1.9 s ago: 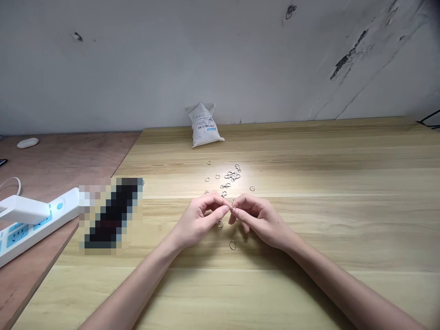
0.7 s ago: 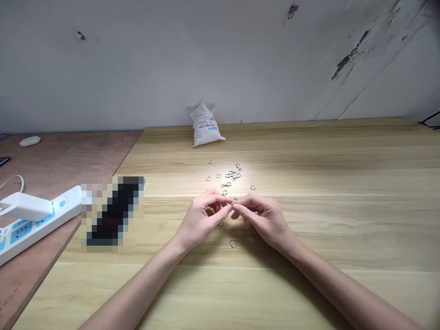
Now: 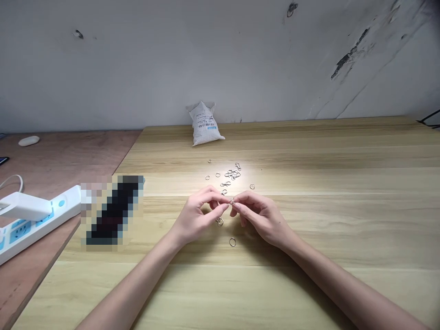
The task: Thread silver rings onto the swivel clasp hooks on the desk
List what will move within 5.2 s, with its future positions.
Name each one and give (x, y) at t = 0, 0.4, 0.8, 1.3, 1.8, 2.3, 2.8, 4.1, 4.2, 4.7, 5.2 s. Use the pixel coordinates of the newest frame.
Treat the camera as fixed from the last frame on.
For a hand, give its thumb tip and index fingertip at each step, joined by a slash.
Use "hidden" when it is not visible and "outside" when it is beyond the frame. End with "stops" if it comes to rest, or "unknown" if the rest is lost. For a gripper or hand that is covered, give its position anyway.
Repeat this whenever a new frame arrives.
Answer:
silver swivel clasp: (231, 204) (232, 208) (230, 206) (223, 203) (230, 209) (225, 208) (217, 198) (226, 204) (226, 203) (226, 202) (205, 193)
left hand: (226, 206)/(231, 204) (226, 211)/(231, 212) (225, 208)/(229, 209) (217, 201)/(220, 202) (223, 206)/(227, 207) (221, 206)/(222, 211) (215, 200)/(218, 202) (223, 206)/(223, 208) (224, 207)/(223, 208) (225, 205)/(224, 207) (204, 186)/(203, 183)
right hand: (236, 206)/(231, 209) (234, 210)/(232, 214) (234, 208)/(232, 214) (231, 224)/(234, 231) (235, 214)/(239, 223) (239, 225)/(225, 218) (235, 217)/(224, 214) (233, 207)/(227, 207) (235, 205)/(229, 206) (236, 208)/(225, 208) (253, 184)/(247, 184)

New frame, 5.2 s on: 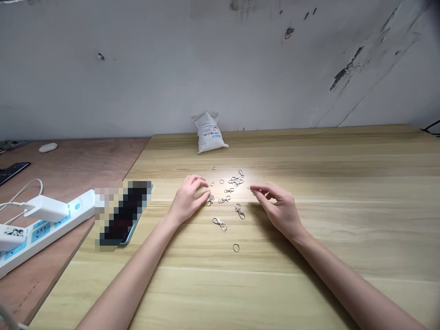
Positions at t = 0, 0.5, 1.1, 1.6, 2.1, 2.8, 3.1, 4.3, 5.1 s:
silver swivel clasp: (210, 199) (214, 201) (214, 201) (215, 201) (214, 201) (233, 212) (234, 208) (234, 218) (234, 218)
left hand: (209, 192)/(208, 188) (220, 172)/(223, 162) (199, 207)/(204, 193) (217, 203)/(219, 199) (213, 202)/(215, 201) (229, 213)/(229, 215) (229, 213)/(232, 212) (230, 219)/(232, 221) (231, 220)/(232, 224)
right hand: (256, 191)/(250, 190) (254, 192)/(248, 192) (253, 200)/(248, 204) (248, 203)/(246, 206) (248, 204)/(245, 206) (233, 216)/(230, 222) (238, 211)/(236, 221) (239, 220)/(247, 230) (240, 218)/(248, 231)

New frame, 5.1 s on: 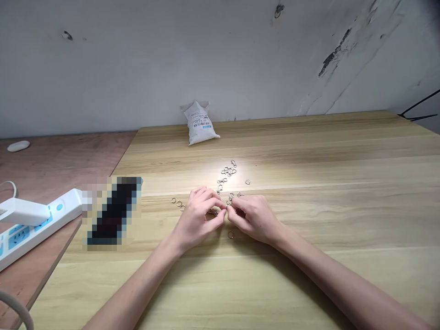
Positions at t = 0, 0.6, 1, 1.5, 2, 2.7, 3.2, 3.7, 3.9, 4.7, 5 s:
silver swivel clasp: (227, 207) (227, 205) (226, 200) (222, 197) (220, 207) (225, 203) (221, 215) (254, 175) (252, 178) (256, 180) (253, 181)
left hand: (224, 210)/(225, 213) (225, 208)/(226, 210) (223, 206)/(225, 208) (215, 201)/(216, 204) (214, 202)/(216, 204) (218, 207)/(218, 211) (216, 211)/(218, 214) (180, 196)/(179, 199) (181, 197)/(181, 200) (193, 192)/(192, 179) (199, 188)/(200, 177)
right hand: (232, 207)/(241, 219) (232, 205)/(243, 216) (230, 205)/(237, 217) (231, 201)/(231, 208) (228, 207)/(222, 195) (235, 206)/(236, 212) (226, 226)/(216, 223) (259, 176)/(253, 174) (257, 179)/(253, 180) (263, 177)/(260, 171) (255, 184)/(251, 183)

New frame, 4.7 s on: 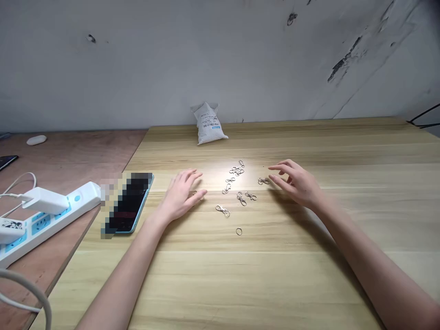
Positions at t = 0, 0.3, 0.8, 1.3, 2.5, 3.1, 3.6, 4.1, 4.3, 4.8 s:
silver swivel clasp: (264, 181) (261, 181) hidden hidden (290, 190) stops
silver swivel clasp: (222, 210) (222, 210) (222, 210) (222, 210) (229, 198) (229, 199) (238, 200) (240, 207) (235, 202) (233, 203)
left hand: (203, 189)/(201, 176) (209, 186)/(209, 175) (212, 183)/(215, 176) (210, 186)/(212, 178) (227, 200)/(229, 202) (229, 197)/(229, 204) (227, 206)/(239, 202) (228, 210)/(239, 211) (226, 204)/(232, 205) (224, 205)/(231, 205)
right hand: (271, 177)/(268, 172) (263, 184)/(258, 183) (276, 184)/(269, 184) (276, 190)/(277, 199) (240, 206)/(231, 197) (233, 203)/(231, 206) (238, 201)/(248, 213) (240, 213)/(251, 220) (238, 205)/(238, 210) (236, 212)/(232, 208)

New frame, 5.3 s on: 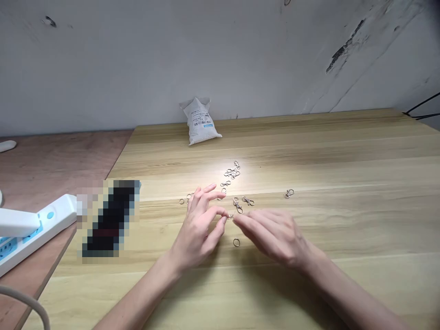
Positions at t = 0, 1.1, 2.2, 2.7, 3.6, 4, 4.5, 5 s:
silver swivel clasp: (230, 216) (249, 194) (270, 178) stops
silver swivel clasp: (238, 205) (238, 205) (230, 213) (229, 211) (229, 215) (228, 213) stops
left hand: (222, 219)/(228, 220) (223, 219)/(225, 192) (225, 215)/(229, 217) (227, 216)/(230, 219) (220, 218)/(222, 222) (225, 214)/(228, 218) (217, 215)/(220, 217) (215, 214)/(220, 216)
right hand: (244, 229)/(230, 226) (254, 199)/(249, 195) (234, 213)/(235, 216) (232, 213)/(231, 215) (236, 215)/(234, 220) (235, 219)/(227, 219) (233, 219)/(232, 216) (238, 210)/(231, 207)

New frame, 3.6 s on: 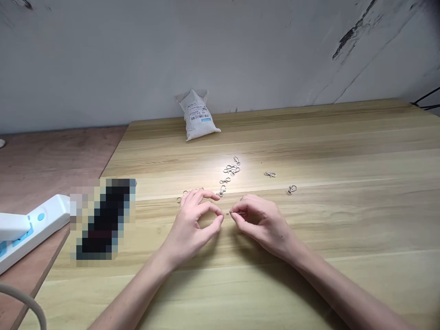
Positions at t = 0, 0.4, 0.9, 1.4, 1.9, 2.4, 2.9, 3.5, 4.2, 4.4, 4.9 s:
silver swivel clasp: (228, 214) (227, 211) (225, 213) (226, 209) (225, 217) (219, 233) hidden hidden hidden hidden hidden
silver swivel clasp: (247, 199) (247, 199) (247, 199) (247, 199) (247, 199) (247, 199) (251, 198) (278, 185) stops
silver swivel clasp: (223, 190) (223, 190) (223, 190) (223, 190) (223, 190) (223, 190) (223, 190) (228, 195) (229, 206) (229, 209) (230, 211)
left hand: (218, 217)/(221, 221) (223, 214)/(227, 218) (215, 214)/(219, 217) (214, 213)/(218, 216) (217, 219)/(222, 222) (208, 207)/(210, 209) (206, 202)/(211, 193) (223, 203)/(224, 199) (224, 210)/(226, 210) (223, 211)/(227, 212) (222, 212)/(230, 209)
right hand: (236, 214)/(233, 219) (235, 219)/(226, 219) (233, 219)/(231, 215) (237, 210)/(230, 206) (231, 218)/(227, 211) (230, 235)/(225, 240) (246, 196)/(244, 187) (236, 200)/(227, 192) (235, 206)/(231, 210) (234, 209)/(232, 215) (233, 211)/(235, 219)

